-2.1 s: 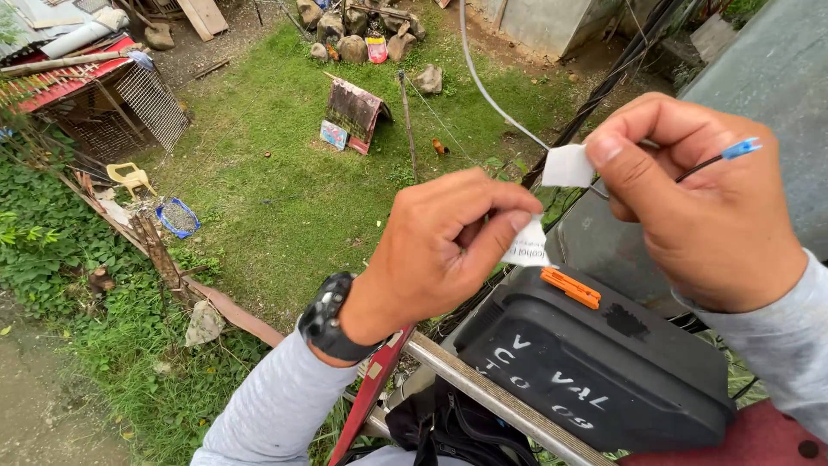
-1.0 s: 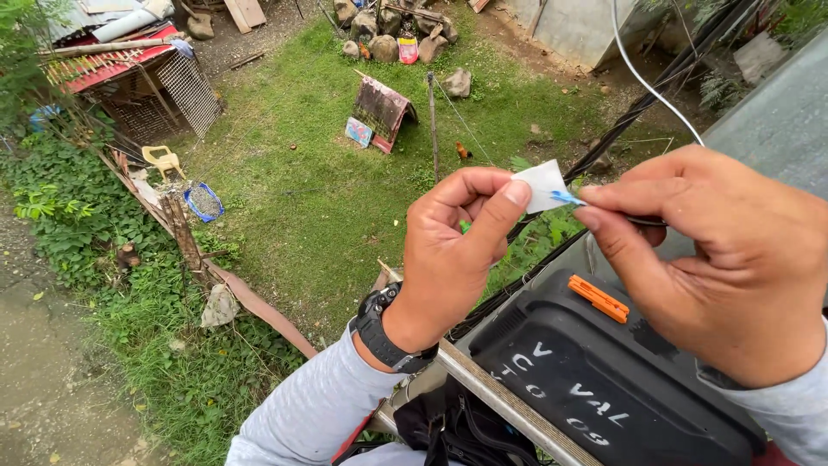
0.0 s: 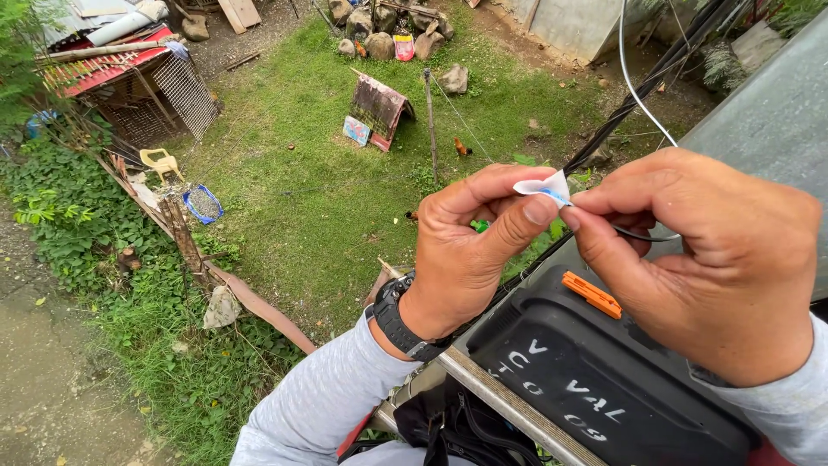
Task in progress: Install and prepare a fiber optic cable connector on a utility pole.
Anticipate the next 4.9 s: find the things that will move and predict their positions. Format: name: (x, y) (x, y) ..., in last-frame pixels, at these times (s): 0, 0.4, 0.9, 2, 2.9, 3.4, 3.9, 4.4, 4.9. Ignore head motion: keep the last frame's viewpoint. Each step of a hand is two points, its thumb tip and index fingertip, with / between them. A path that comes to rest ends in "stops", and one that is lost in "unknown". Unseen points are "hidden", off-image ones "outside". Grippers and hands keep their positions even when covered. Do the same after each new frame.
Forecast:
white alcohol wipe: (545, 188) (520, 181) (414, 181) hidden hidden hidden hidden hidden hidden
fiber optic cable with blue tip: (567, 203) (565, 203) (583, 196) (587, 373) (512, 259) (388, 186) (451, 177) stops
green and white fiber connector: (480, 225) hidden hidden (518, 314) (344, 297) (404, 356) (460, 411) (504, 458) outside
left hand: (545, 211)/(545, 184) (521, 191)/(528, 191) (407, 189)/(373, 151) (448, 245)/(477, 259) (322, 293)/(348, 303) outside (458, 418)/(469, 410) (505, 465)/(506, 455) (507, 459)/(506, 454)
right hand: (576, 210)/(596, 203) (575, 210)/(595, 203) (593, 208)/(609, 200) (525, 346)/(546, 311) (404, 373)/(406, 363) (321, 312)/(328, 303) (526, 419)/(524, 399) outside/(505, 452) outside/(507, 457)

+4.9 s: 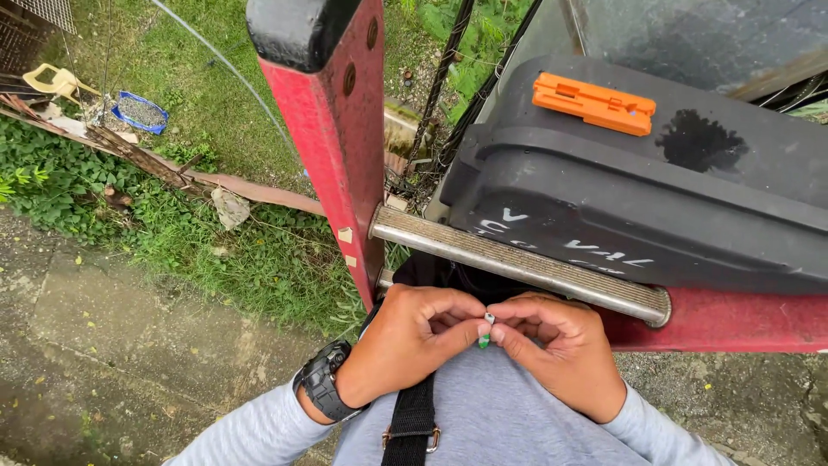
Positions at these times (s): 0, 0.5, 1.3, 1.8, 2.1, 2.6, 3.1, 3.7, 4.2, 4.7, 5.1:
green and white fiber connector: (486, 329) (488, 329) (489, 332) (490, 333) (492, 335) (490, 332) (499, 301) (478, 294) (474, 278) (481, 296) (476, 284)
left hand: (484, 327)/(484, 319) (478, 329)/(482, 318) (479, 334)/(482, 322) (486, 343)/(477, 331) (488, 343)/(478, 334) (485, 332)/(476, 329) (466, 307)/(481, 278) (460, 305)/(469, 273) (455, 283)/(449, 246) (470, 305)/(458, 283) (459, 290)/(444, 270)
right hand: (498, 333)/(492, 312) (495, 334)/(493, 315) (496, 336)/(493, 318) (499, 338)/(496, 321) (500, 338)/(498, 322) (501, 335)/(499, 311) (509, 315)/(522, 305) (480, 310)/(499, 292) (509, 290)/(511, 273) (505, 289)/(509, 282) (520, 286)/(521, 290)

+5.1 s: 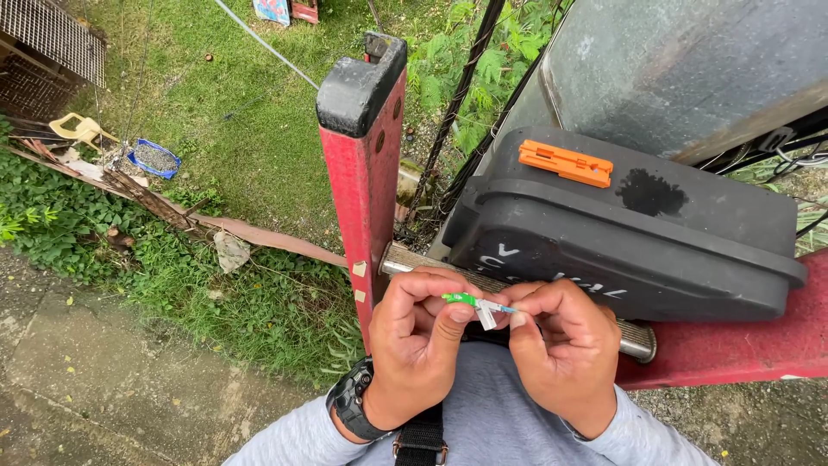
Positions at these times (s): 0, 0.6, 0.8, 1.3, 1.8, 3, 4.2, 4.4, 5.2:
fiber optic cable with blue tip: (269, 47) (269, 47) (269, 47) outside outside outside outside outside (300, 91)
green and white fiber connector: (479, 304) (388, 296) (339, 315) (195, 160) (194, 66) (144, 51) (175, 38) (162, 60) (167, 104)
left hand: (465, 306)/(452, 290) (364, 292)/(367, 269) (313, 296)/(328, 276) (95, 110)/(172, 52) (119, 60)/(200, 41) (110, 34)/outside (143, 65)/(157, 24) (124, 89)/(139, 48) (140, 139)/(129, 92)
right hand: (516, 309)/(517, 312) (509, 163)/(386, 67) (252, 38)/(167, 13) outside outside outside outside/(217, 2) outside (328, 94)/(318, 81)

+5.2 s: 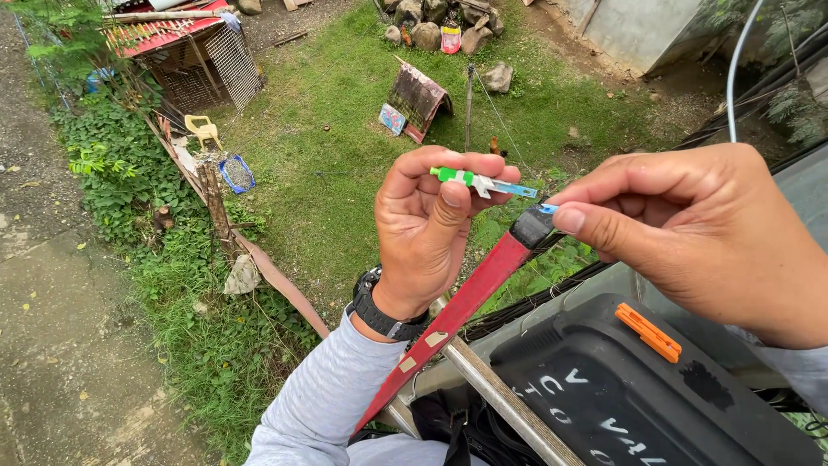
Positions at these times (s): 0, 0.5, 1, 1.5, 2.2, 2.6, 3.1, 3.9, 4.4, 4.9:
fiber optic cable with blue tip: (554, 210) (546, 202) stops
green and white fiber connector: (476, 181) (490, 192) (495, 197) (492, 190) (498, 190) (503, 192) stops
left hand: (451, 192)/(454, 164) (466, 204)/(472, 175) (475, 206)/(480, 185) (468, 194)/(479, 170) (473, 194)/(487, 170) (480, 196)/(490, 177) (484, 192)/(495, 175) (489, 190)/(501, 174) (494, 195)/(505, 177) (488, 188)/(500, 173)
right hand: (572, 220)/(561, 208) (569, 214)/(563, 207) (555, 211)/(549, 207) (553, 212)/(548, 213) (558, 208)/(557, 216) (558, 205)/(566, 221) (556, 206)/(561, 220) (556, 213)/(557, 215) stops

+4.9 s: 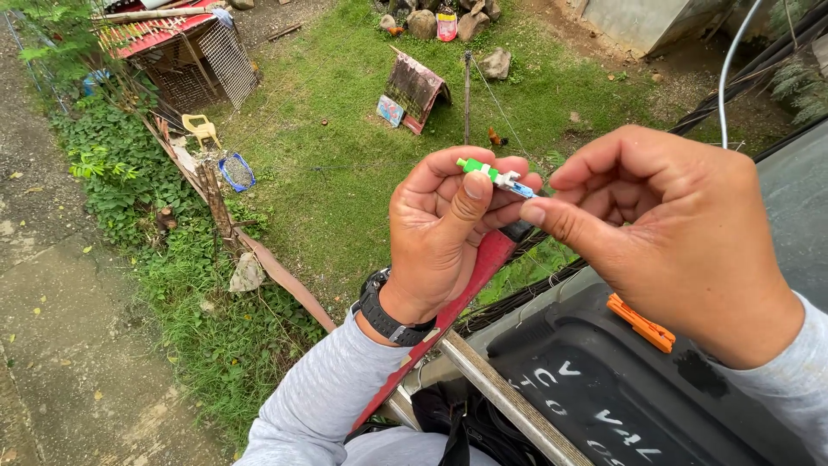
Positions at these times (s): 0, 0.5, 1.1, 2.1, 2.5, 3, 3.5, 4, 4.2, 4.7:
fiber optic cable with blue tip: (533, 195) (603, 213) (712, 111) (550, 197) hidden hidden hidden hidden hidden hidden
green and white fiber connector: (495, 176) (503, 174) (510, 179) (518, 194) hidden hidden hidden hidden hidden hidden
left hand: (476, 178)/(488, 162) (484, 175)/(491, 162) (487, 172)/(501, 167) (463, 175)/(471, 203) (356, 251)/(357, 262) (363, 435)/(364, 412) (491, 442)/(497, 431) outside outside/(534, 460) (539, 454)/(540, 436)
right hand: (539, 203)/(563, 192) (541, 199)/(556, 141) (547, 206)/(548, 182) (561, 207)/(569, 198) unknown

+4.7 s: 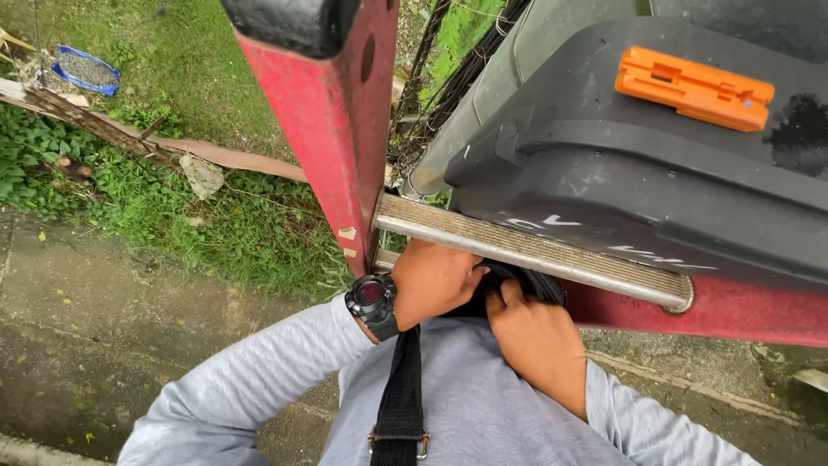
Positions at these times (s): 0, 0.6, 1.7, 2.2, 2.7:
left hand: (483, 270)/(479, 251) (481, 270)/(473, 252) (451, 254)/(441, 242) (455, 261)/(437, 251) (453, 262)/(434, 251)
right hand: (507, 315)/(503, 301) (523, 366)/(504, 345) (452, 341)/(425, 336) (447, 331)/(431, 305) (431, 333)/(420, 298)

